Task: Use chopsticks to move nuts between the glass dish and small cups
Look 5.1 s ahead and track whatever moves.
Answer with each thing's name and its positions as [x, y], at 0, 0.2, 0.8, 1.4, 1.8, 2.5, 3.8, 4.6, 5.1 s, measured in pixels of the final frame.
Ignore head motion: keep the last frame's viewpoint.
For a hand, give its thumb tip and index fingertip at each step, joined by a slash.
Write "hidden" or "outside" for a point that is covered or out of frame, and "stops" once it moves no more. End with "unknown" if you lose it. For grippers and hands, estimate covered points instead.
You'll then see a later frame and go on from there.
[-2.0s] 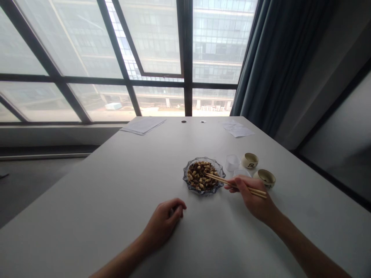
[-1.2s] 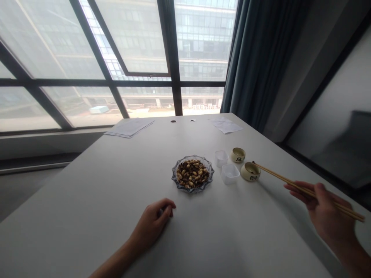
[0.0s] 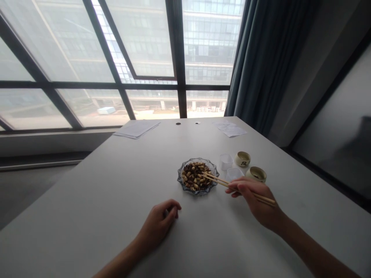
pair of wooden chopsticks: [238, 188] [229, 184] [220, 184] [219, 185] [219, 182] [221, 184] [227, 183] [222, 183] [223, 186]
right hand: [240, 186]/[229, 190] [228, 181]/[220, 188] [217, 181]/[211, 188] [215, 181]/[214, 192] [216, 176]/[213, 185] [215, 182]/[215, 193] [226, 176]/[220, 181] [219, 178]/[215, 182] [221, 181]/[215, 184]

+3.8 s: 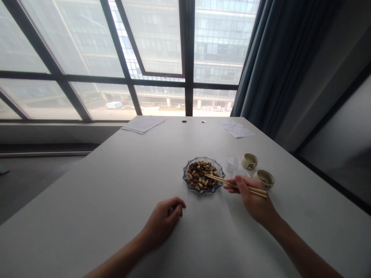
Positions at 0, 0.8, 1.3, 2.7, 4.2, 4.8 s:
pair of wooden chopsticks: [235, 185] [229, 184] [230, 187] [326, 211] [231, 187] [232, 186]
right hand: [234, 177]/[227, 182] [227, 178]/[221, 182] [229, 182]/[221, 184] [335, 205]/[318, 203] [229, 181]/[222, 185] [227, 177]/[223, 183]

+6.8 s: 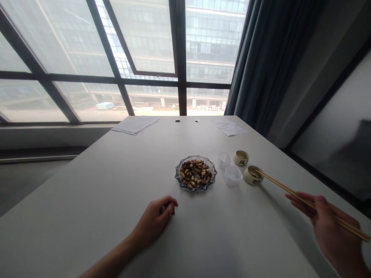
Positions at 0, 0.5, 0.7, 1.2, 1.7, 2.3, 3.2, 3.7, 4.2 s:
pair of wooden chopsticks: [308, 202] [311, 206] [304, 207] [291, 210] [268, 196] [223, 181] [225, 181] [264, 172] hidden
small dark nut: hidden hidden hidden hidden hidden hidden [197, 178] [215, 158] hidden
right hand: [313, 194]/[301, 193] [320, 200]/[303, 198] [313, 203]/[297, 199] [303, 208]/[285, 204] [269, 193]/[255, 189] [219, 182]/[216, 188] [221, 174]/[216, 179] [268, 162]/[257, 167] unknown

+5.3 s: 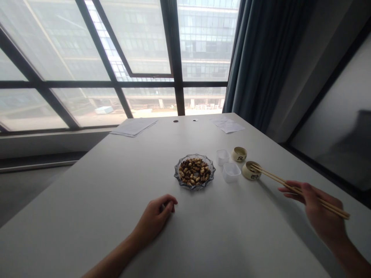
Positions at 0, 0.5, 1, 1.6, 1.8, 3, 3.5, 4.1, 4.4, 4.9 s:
pair of wooden chopsticks: [297, 190] [296, 191] [261, 184] [211, 176] [214, 174] [213, 178] [226, 167] [300, 178] [300, 180] hidden
small dark nut: hidden hidden hidden hidden hidden hidden [190, 166] [250, 165] [250, 169] hidden
right hand: [297, 183]/[288, 183] [301, 184]/[290, 183] [265, 177]/[252, 177] [207, 169]/[205, 181] [208, 170]/[205, 179] [209, 173]/[207, 185] [223, 159]/[217, 165] [310, 168]/[296, 175] [304, 169]/[295, 176] unknown

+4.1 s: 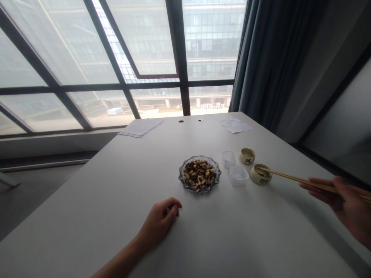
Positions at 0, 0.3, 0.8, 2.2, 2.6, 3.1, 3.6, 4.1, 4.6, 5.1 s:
pair of wooden chopsticks: [319, 186] [318, 188] hidden [221, 184] [222, 181] [222, 181] [223, 180] [239, 175] [326, 192] [326, 195]
small dark nut: hidden hidden hidden hidden hidden hidden [194, 178] [197, 171] [263, 166] hidden
right hand: [331, 175]/[314, 182] [323, 175]/[312, 182] unknown

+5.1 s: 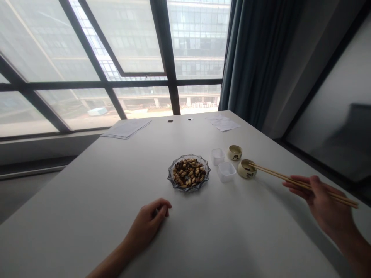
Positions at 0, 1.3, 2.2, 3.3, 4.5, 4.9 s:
pair of wooden chopsticks: [301, 184] [209, 181] hidden [293, 189] [257, 182] [215, 181]
right hand: [307, 176]/[294, 178] [206, 175]/[201, 181] unknown

